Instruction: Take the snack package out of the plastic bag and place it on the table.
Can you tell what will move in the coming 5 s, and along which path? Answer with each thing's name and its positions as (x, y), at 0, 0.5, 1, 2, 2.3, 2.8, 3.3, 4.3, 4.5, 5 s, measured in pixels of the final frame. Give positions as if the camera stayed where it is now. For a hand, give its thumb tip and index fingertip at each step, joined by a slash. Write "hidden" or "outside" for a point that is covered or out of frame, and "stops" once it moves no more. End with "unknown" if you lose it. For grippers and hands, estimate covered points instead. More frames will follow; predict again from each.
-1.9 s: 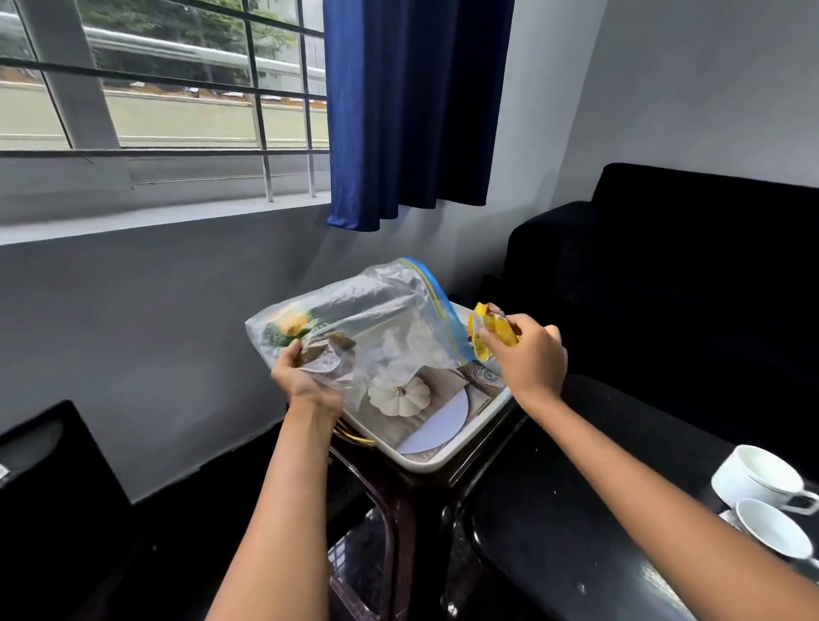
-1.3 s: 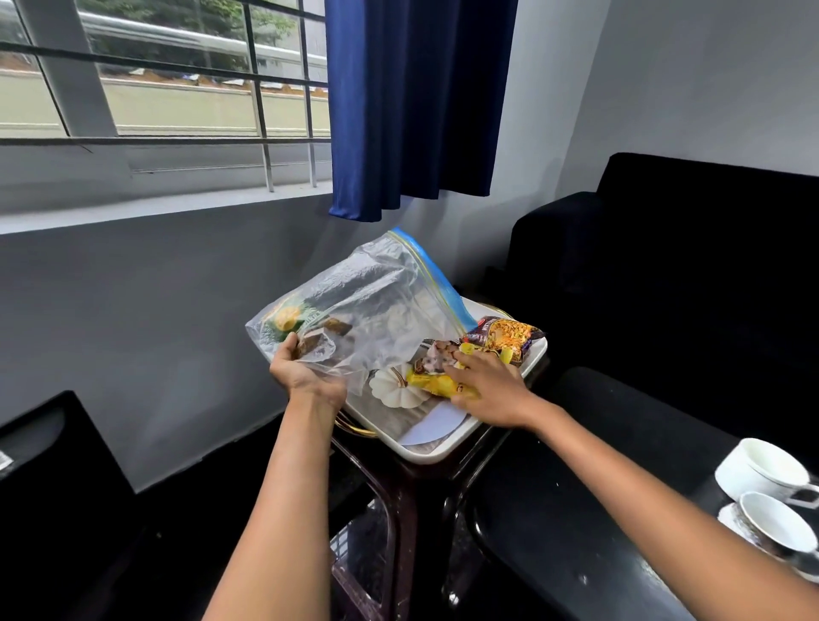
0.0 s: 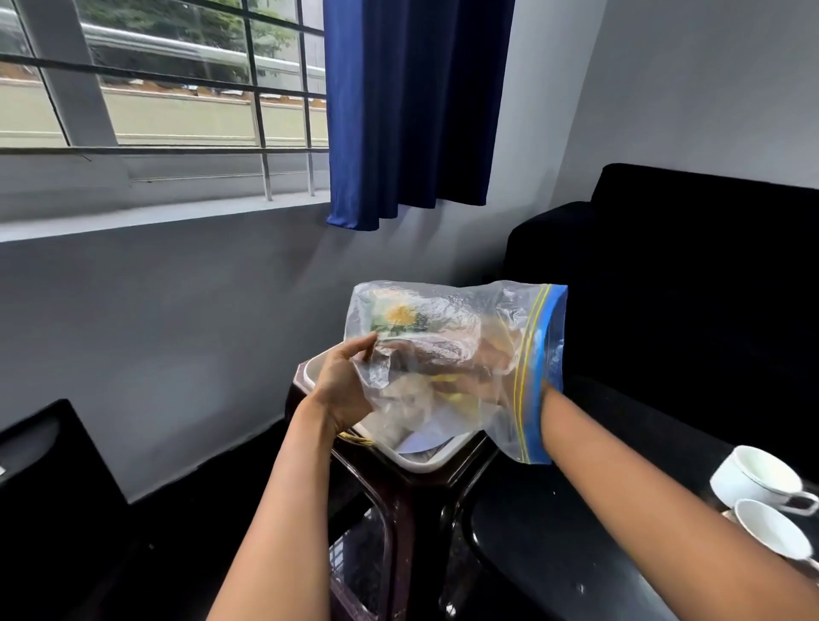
clear zip bag with blue seal: (414, 334) (429, 339) (362, 306) (379, 304) (407, 308) (577, 332) (688, 441) outside hidden hidden
green snack packet: (387, 319) (432, 313) (510, 312) (400, 405) (412, 411) stops

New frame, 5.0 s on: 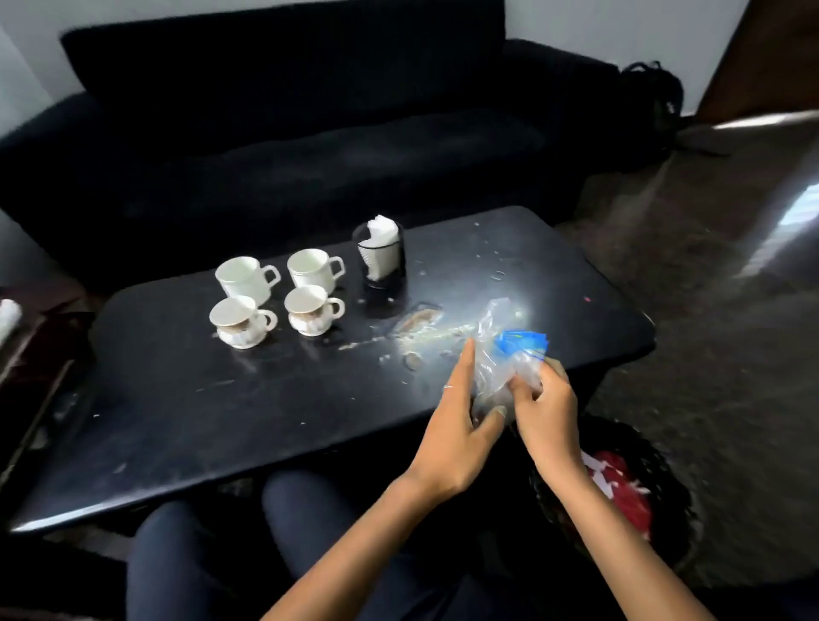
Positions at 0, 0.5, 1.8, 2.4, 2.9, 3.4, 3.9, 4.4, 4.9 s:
clear zip bag with blue seal: (505, 359) (626, 435) (622, 471) (601, 507) hidden hidden hidden hidden hidden
left hand: (498, 411)/(467, 340) (623, 482)/(589, 422) (560, 498)/(556, 451) (441, 446)/(439, 399) (154, 429)/(107, 375) outside outside outside outside
right hand: (510, 377)/(509, 363) (622, 482)/(652, 444) (591, 495)/(597, 484) (447, 430)/(452, 390) (170, 429)/(133, 377) outside outside outside outside

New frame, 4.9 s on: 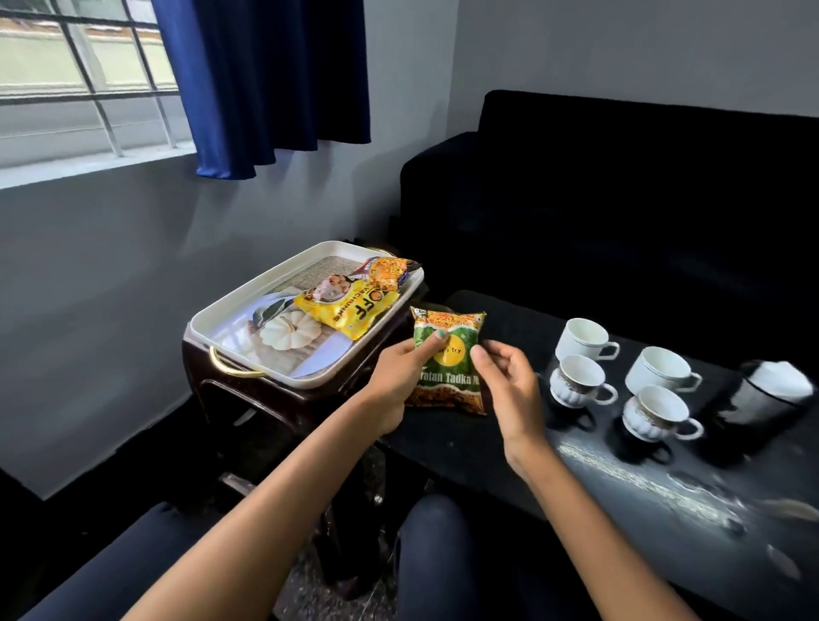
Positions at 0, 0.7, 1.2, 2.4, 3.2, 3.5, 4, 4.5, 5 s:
yellow soya chunks packet: (346, 302) (346, 302) (346, 302) (346, 302) (343, 299) (341, 300) (348, 280) (404, 280) (453, 296)
green snack packet: (448, 360) (523, 407) (553, 450) (571, 439) (551, 457) stops
left hand: (450, 332)/(458, 353) (531, 401)/(528, 409) (550, 466)/(518, 420) (553, 453)/(576, 406) (336, 316)/(315, 309) (346, 315)/(349, 318) (347, 305)/(351, 299) (336, 259)/(391, 289) (436, 302)/(435, 307)
right hand: (473, 348)/(480, 341) (537, 398)/(540, 386) (569, 463)/(586, 444) (559, 483)/(573, 432) (365, 294)/(374, 282) (348, 318)/(375, 297) (382, 289)/(377, 289) (450, 280)/(439, 271) (494, 311)/(523, 292)

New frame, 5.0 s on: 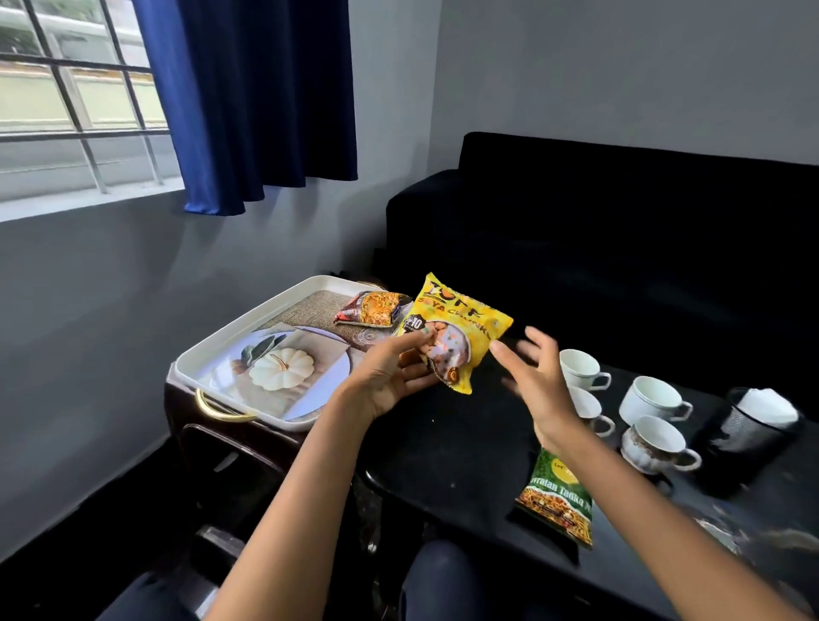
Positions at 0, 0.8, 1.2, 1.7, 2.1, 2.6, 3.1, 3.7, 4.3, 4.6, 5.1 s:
yellow soya chunks packet: (452, 332) (632, 463) (680, 521) (671, 538) (667, 525) stops
green snack packet: (559, 493) (559, 493) (559, 493) (572, 482) (559, 488) stops
maroon and orange mixture packet: (374, 309) (374, 309) (374, 309) (374, 309) (374, 309) (374, 309) (374, 309) (369, 308) (356, 320) (352, 328) (446, 344)
left hand: (435, 338)/(433, 342) (604, 462)/(602, 455) (662, 565)/(641, 526) (613, 509)/(618, 479) (593, 500)/(583, 448) (599, 490)/(584, 432) (464, 370)/(458, 324) (387, 365)/(357, 328) (371, 340)/(357, 344) (340, 317)/(350, 327) (423, 324)/(425, 328)
right hand: (493, 346)/(520, 326) (636, 466)/(622, 442) (676, 527)/(681, 512) (686, 539)/(739, 518) (642, 535)/(666, 488) (640, 522)/(654, 475) (496, 389)/(490, 366) (375, 319)/(376, 304) (378, 314)/(366, 310) (369, 328)/(357, 319) (480, 341)/(483, 331)

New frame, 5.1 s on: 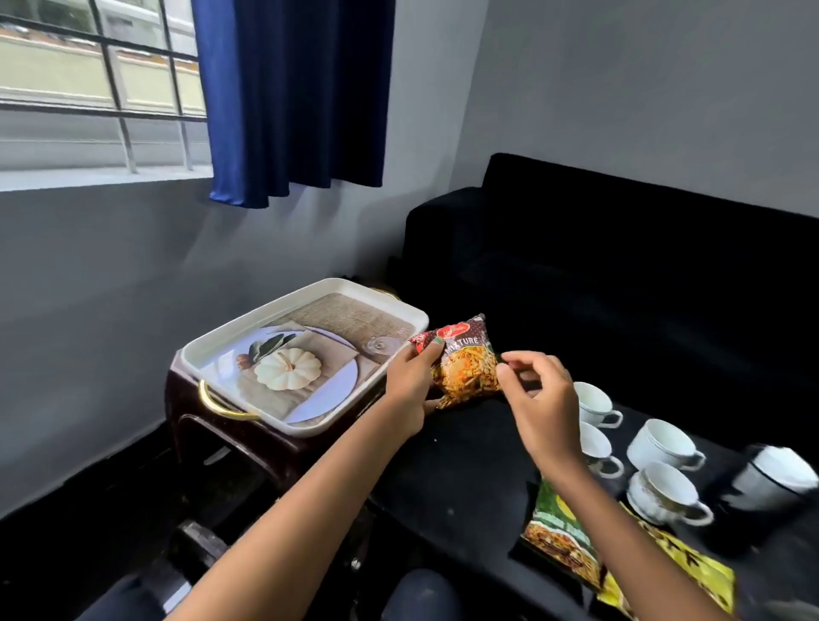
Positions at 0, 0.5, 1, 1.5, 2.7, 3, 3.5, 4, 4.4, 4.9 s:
maroon and orange mixture packet: (461, 362) (534, 421) (587, 485) (694, 562) outside outside stops
left hand: (439, 340)/(440, 344) (532, 404)/(527, 417) (585, 472)/(572, 469) (674, 546)/(682, 545) outside/(785, 594) outside/(735, 558) (710, 601)/(700, 536) (676, 580)/(653, 512) (680, 571)/(656, 503) (685, 480)/(677, 436)
right hand: (498, 364)/(501, 354) (539, 422)/(543, 418) (598, 466)/(599, 455) (725, 550)/(717, 534) outside/(789, 586) outside/(764, 572) (730, 607)/(736, 560) (736, 617)/(764, 574) (754, 609)/(768, 561) (692, 500)/(710, 454)

